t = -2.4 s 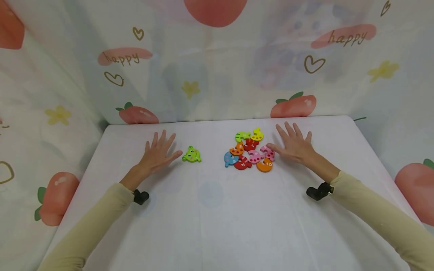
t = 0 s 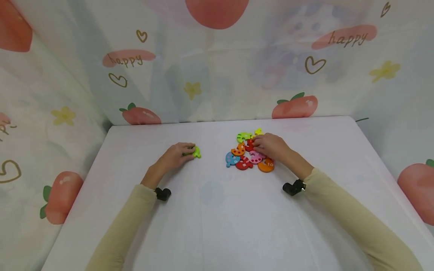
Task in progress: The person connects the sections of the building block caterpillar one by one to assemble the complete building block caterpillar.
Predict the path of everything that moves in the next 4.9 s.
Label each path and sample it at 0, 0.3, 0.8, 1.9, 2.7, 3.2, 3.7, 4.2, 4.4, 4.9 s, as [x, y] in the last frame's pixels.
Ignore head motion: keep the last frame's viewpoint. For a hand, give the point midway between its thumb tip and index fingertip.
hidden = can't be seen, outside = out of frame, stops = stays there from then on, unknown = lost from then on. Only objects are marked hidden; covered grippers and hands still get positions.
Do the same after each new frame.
green caterpillar head block: [195, 152] [194, 147] [193, 145] [192, 145] [190, 145] [191, 145] [190, 145] stops
red spotted caterpillar block: [250, 145] [251, 145] [251, 147] [252, 148] [220, 147] [201, 150] [198, 146] [198, 150] stops
left hand: [203, 154] [201, 149] [200, 147] [199, 147] [198, 144] [198, 143] [198, 143] [198, 146] stops
right hand: [261, 149] [262, 151] [260, 153] [259, 153] [224, 147] [205, 150] [203, 147] [203, 150] stops

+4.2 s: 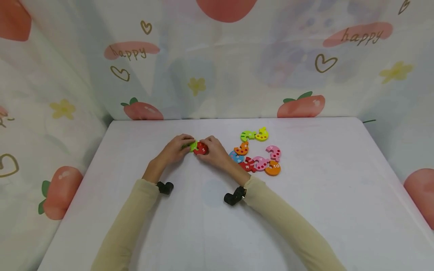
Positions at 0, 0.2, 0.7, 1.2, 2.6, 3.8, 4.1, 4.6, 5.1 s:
left hand: [201, 144] [201, 145] [201, 145] [201, 146] [201, 145] [205, 149] stops
right hand: [206, 148] [207, 149] [207, 149] [207, 150] [206, 150] [267, 162] [271, 162] [264, 156] [252, 153]

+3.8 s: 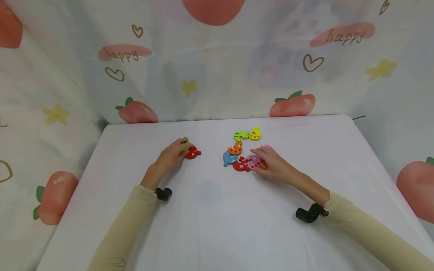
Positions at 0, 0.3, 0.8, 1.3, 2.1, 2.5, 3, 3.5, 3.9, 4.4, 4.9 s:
orange spotted caterpillar block: [235, 149] [235, 149] [235, 149] [234, 149] [236, 152] [238, 150] [235, 148] [212, 154] [204, 152] [197, 153] [196, 153]
right hand: [259, 161] [264, 161] [257, 155] [245, 153] [244, 156] [244, 150] [240, 148] [216, 153] [209, 152] [203, 153] [202, 152]

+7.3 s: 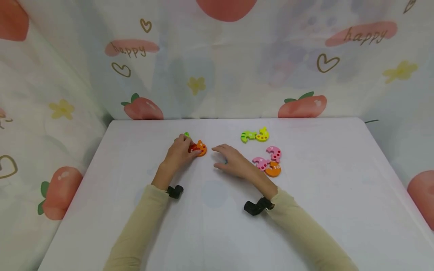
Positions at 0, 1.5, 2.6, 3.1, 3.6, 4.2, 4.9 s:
pink spotted caterpillar block: [260, 163] [260, 164] [256, 156] [245, 149] [212, 144] [204, 142] [203, 143]
right hand: [221, 157] [265, 167] [260, 158] [249, 150] [216, 145] [209, 144] [209, 145]

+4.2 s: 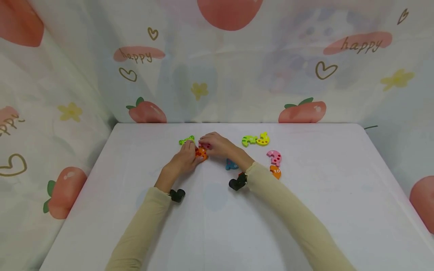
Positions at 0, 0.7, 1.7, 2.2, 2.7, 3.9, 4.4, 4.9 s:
right hand: [211, 147] [210, 148] [239, 148] [270, 169] [285, 162] [278, 158] [264, 151] [253, 142]

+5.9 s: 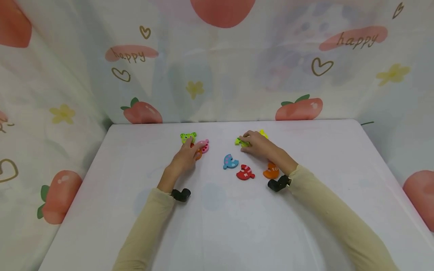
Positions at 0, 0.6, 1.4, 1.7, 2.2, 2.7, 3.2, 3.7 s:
green striped caterpillar block: [242, 142] [221, 138] [209, 138] stops
right hand: [248, 144] [226, 139] [214, 140] [214, 140] [215, 141] [223, 142] [235, 157] [237, 161]

